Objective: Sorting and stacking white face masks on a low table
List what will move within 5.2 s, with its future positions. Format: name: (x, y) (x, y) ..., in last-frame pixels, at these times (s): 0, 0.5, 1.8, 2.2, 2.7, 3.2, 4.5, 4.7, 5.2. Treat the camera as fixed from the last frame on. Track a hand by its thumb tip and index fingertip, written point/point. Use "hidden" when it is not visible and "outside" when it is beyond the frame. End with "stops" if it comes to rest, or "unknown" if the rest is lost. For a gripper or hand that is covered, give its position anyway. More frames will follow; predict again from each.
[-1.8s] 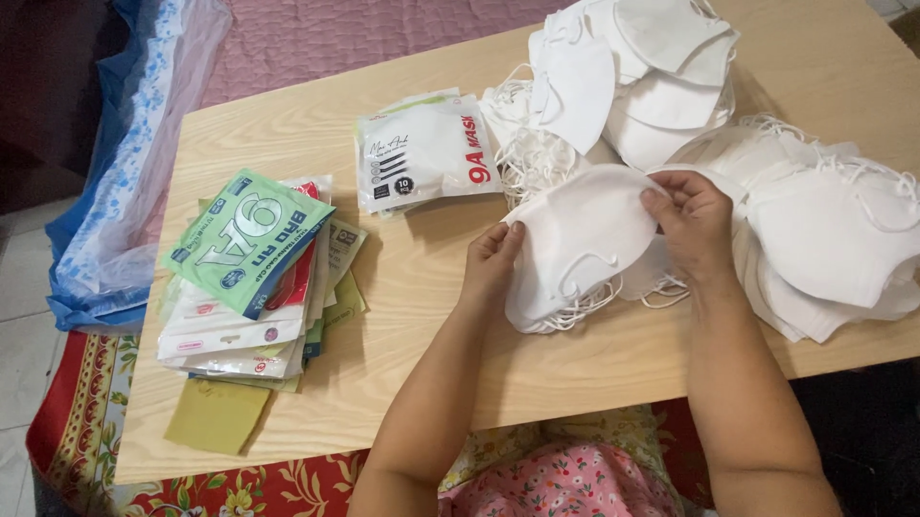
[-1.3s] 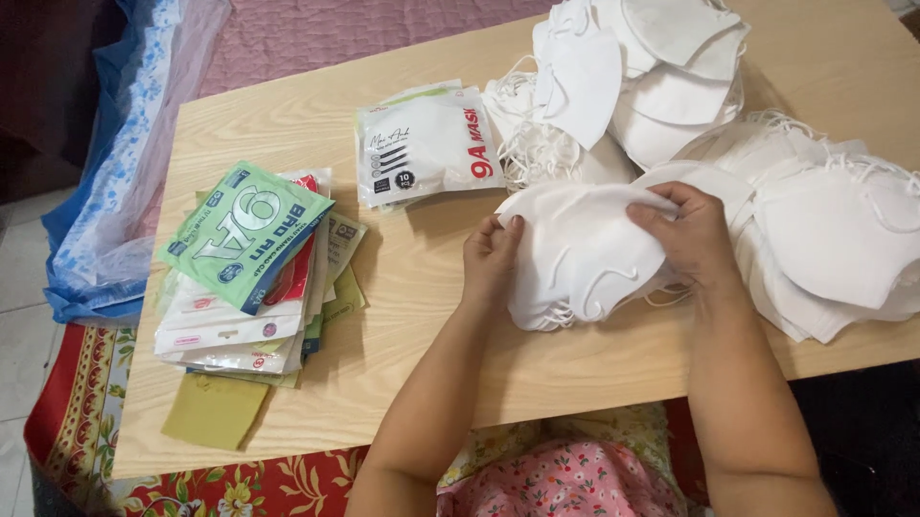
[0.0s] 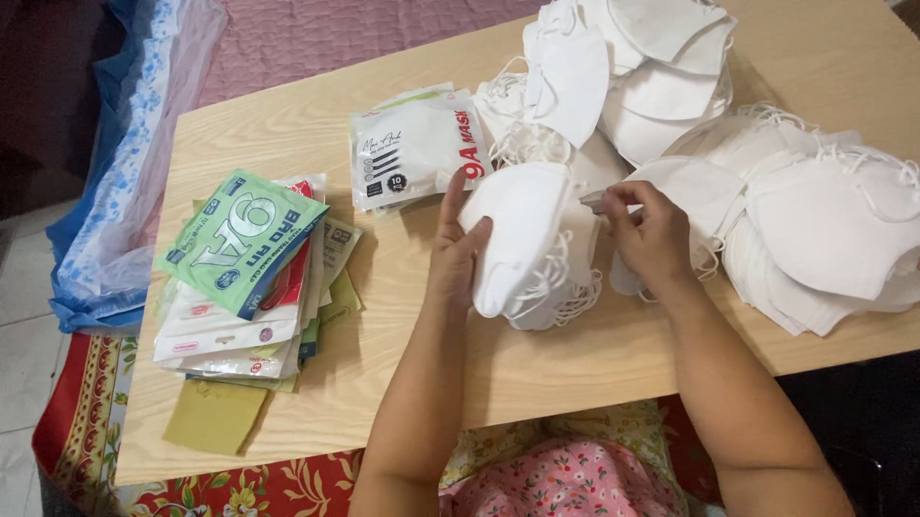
stack of white face masks: (515, 237) (490, 234) (540, 254) (538, 273) (536, 277) (547, 255) (542, 256) (529, 271) (537, 258)
small pile of white face masks: (568, 280) (547, 275) hidden hidden hidden hidden hidden hidden hidden
white face mask: hidden hidden hidden hidden hidden hidden (662, 190) (592, 226) hidden
left hand: (486, 218)/(457, 174) (463, 224)/(457, 215) (508, 218)/(520, 215) (524, 224)/(522, 224) (500, 208)/(518, 223) (524, 222)/(527, 226) (507, 239)/(519, 224) (514, 217)/(530, 213) (522, 221)/(518, 221)
right hand: (608, 196)/(612, 191) (544, 256)/(570, 194) (682, 172)/(706, 163) (599, 205)/(612, 187) (625, 201)/(639, 189) (656, 177)/(657, 169) (706, 166)/(743, 141) (624, 198)/(648, 156) (676, 176)/(674, 159)

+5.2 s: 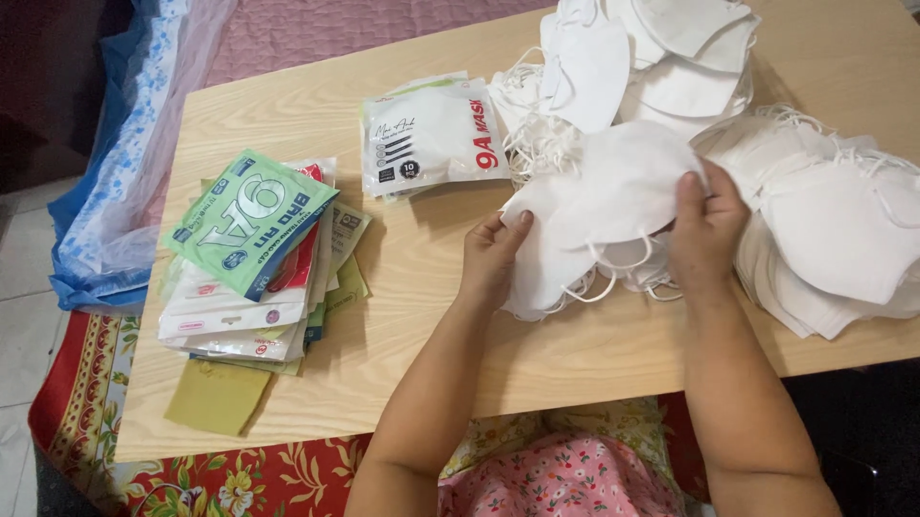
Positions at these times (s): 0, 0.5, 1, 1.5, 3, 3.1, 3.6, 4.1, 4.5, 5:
stack of white face masks: (546, 251) (547, 242) (540, 239) (539, 239) (534, 223) (532, 226) (530, 230) (473, 214) (443, 211) (535, 234)
small pile of white face masks: hidden (639, 211) (639, 211) (639, 211) (639, 211) (639, 211) (639, 211) (639, 211) (537, 256) (633, 223)
white face mask: hidden hidden (633, 209) (628, 209) (636, 197) (630, 197) (652, 143) (472, 209) hidden hidden
left hand: (533, 214)/(528, 213) (523, 221)/(511, 182) (508, 231)/(511, 210) (512, 230)/(516, 209) (495, 217)/(513, 194) (499, 212)/(509, 194) (484, 196)/(500, 198) (430, 197)/(429, 179) (420, 192)/(424, 167) (496, 220)/(487, 182)
right hand: (692, 174)/(690, 157) (592, 203)/(594, 175) (654, 196)/(690, 161) (647, 198)/(665, 175) (697, 143)/(708, 138) (648, 173)/(678, 139) (706, 126)/(721, 112) (572, 200)/(591, 187) (555, 239)/(568, 203) (677, 171)/(683, 151)

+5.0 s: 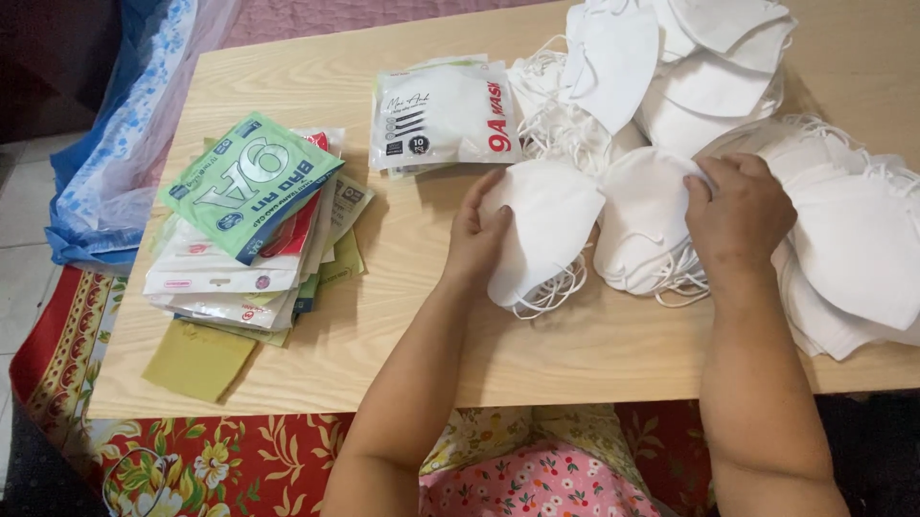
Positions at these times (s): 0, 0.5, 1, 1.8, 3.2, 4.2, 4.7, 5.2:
stack of white face masks: (543, 230) (539, 253) (540, 237) (549, 242) (534, 230) (536, 257) (532, 233) (534, 232)
small pile of white face masks: (647, 223) (635, 244) stops
white face mask: hidden hidden hidden hidden (632, 228) (569, 235) (532, 228) (534, 227)
left hand: (505, 212)/(500, 173) (508, 192)/(523, 200) (508, 209)/(511, 202) (520, 210)/(512, 193) (497, 202)/(514, 190) (526, 204)/(530, 195) (496, 214)/(515, 194) (495, 215)/(508, 191)
right hand: (693, 180)/(701, 160) (619, 188)/(621, 181) (649, 202)/(681, 182) (590, 189)/(606, 180) (631, 205)/(673, 161) (618, 188)/(630, 178) (639, 222)/(677, 185) (640, 229)/(665, 202)

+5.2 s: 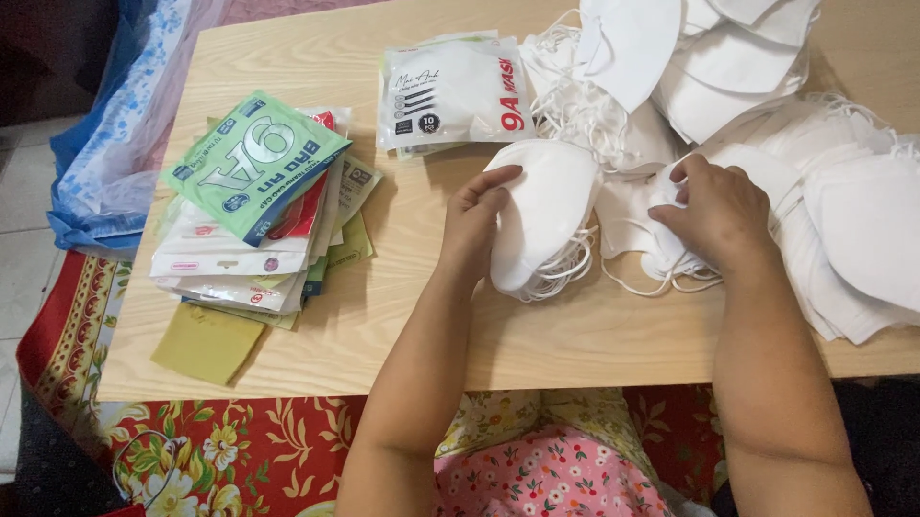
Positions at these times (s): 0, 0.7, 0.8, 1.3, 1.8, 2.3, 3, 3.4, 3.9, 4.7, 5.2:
stack of white face masks: (543, 215) (547, 218) (546, 219) (545, 212) (457, 186) (560, 202) (568, 224) (562, 224) (554, 227) (555, 243) (568, 239)
small pile of white face masks: (640, 223) hidden hidden hidden (521, 239) (691, 199) (692, 202) (706, 221) stops
white face mask: (640, 218) (649, 251) (655, 243) (550, 198) hidden hidden hidden hidden hidden hidden hidden
left hand: (503, 197)/(517, 173) (506, 200)/(529, 177) (507, 203)/(527, 177) (520, 177)/(511, 180) (439, 163)/(411, 117) (524, 188)/(528, 165) (535, 196)/(540, 182) (536, 195)/(540, 183) (526, 179)/(546, 180) (523, 178)/(534, 175) (554, 203)/(509, 155)
right hand: (651, 213)/(677, 185) (645, 244)/(655, 216) (654, 228)/(664, 209) (618, 120)/(628, 108) (533, 229)/(588, 135) (746, 168)/(772, 126) (674, 163)/(691, 131) (735, 160)/(748, 146) (693, 150)/(718, 126) (689, 153)/(679, 121) (596, 200)/(600, 160)

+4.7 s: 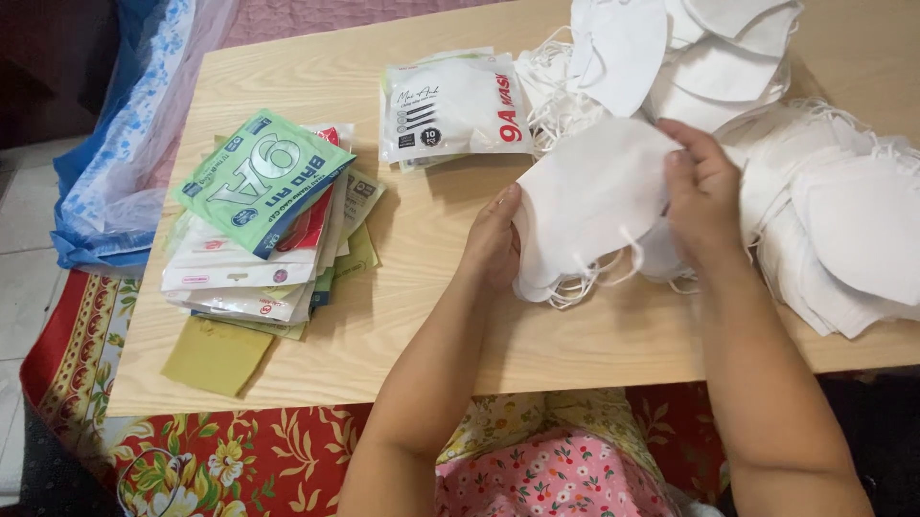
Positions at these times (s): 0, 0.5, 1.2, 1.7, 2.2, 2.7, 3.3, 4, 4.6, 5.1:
stack of white face masks: (553, 247) (566, 242) (555, 212) (554, 223) (554, 222) (551, 222) (559, 226) (545, 233) (564, 230) (560, 230)
white face mask: hidden hidden (670, 200) (555, 216) (554, 215) (552, 217) hidden hidden hidden hidden
white face mask: hidden hidden hidden hidden (662, 212) (686, 184) (562, 219) hidden hidden hidden
white face mask: hidden hidden hidden hidden hidden hidden hidden hidden (667, 220) (694, 188)
left hand: (520, 184)/(530, 181) (551, 207)/(505, 163) (522, 211)/(525, 174) (535, 202)/(530, 187) (525, 200)/(533, 186) (517, 199)/(525, 181) (527, 201)/(513, 152) (526, 183)/(537, 187) (528, 207)/(546, 190) (531, 194)/(540, 190)
right hand: (677, 156)/(666, 126) (591, 203)/(593, 165) (726, 146)/(731, 142) (609, 172)/(616, 166) (702, 183)/(696, 183) (714, 165)/(713, 158) (674, 199)/(709, 157) (678, 164)/(691, 155) (682, 193)/(699, 163) (738, 143)/(753, 126)

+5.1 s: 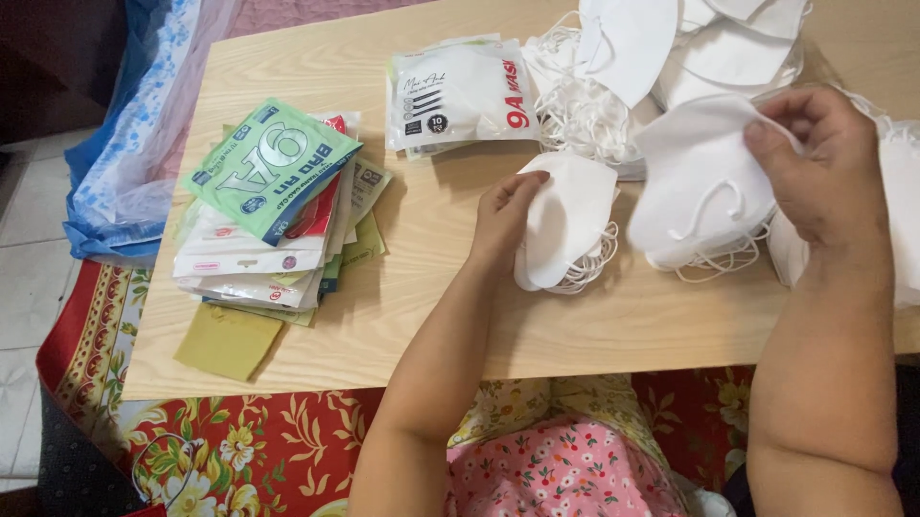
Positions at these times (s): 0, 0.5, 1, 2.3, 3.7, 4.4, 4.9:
stack of white face masks: (566, 218) (570, 225) (570, 227) (567, 233) (573, 235) (479, 194) (561, 217)
small pile of white face masks: (690, 251) (690, 251) hidden hidden hidden (562, 237) (679, 186)
white face mask: (704, 175) (570, 222) (570, 225) hidden hidden hidden hidden
left hand: (537, 182)/(546, 178) (545, 185)/(549, 185) (548, 184)/(548, 174) (537, 171)/(540, 185) (607, 208)/(581, 193) (465, 170)/(485, 149) (540, 201)/(535, 180)
right hand: (751, 128)/(766, 110) (689, 168)/(718, 137) (752, 155)/(762, 116) (628, 166)/(637, 152) (603, 164)/(616, 153) (548, 241)/(584, 159) (684, 176)/(744, 108)

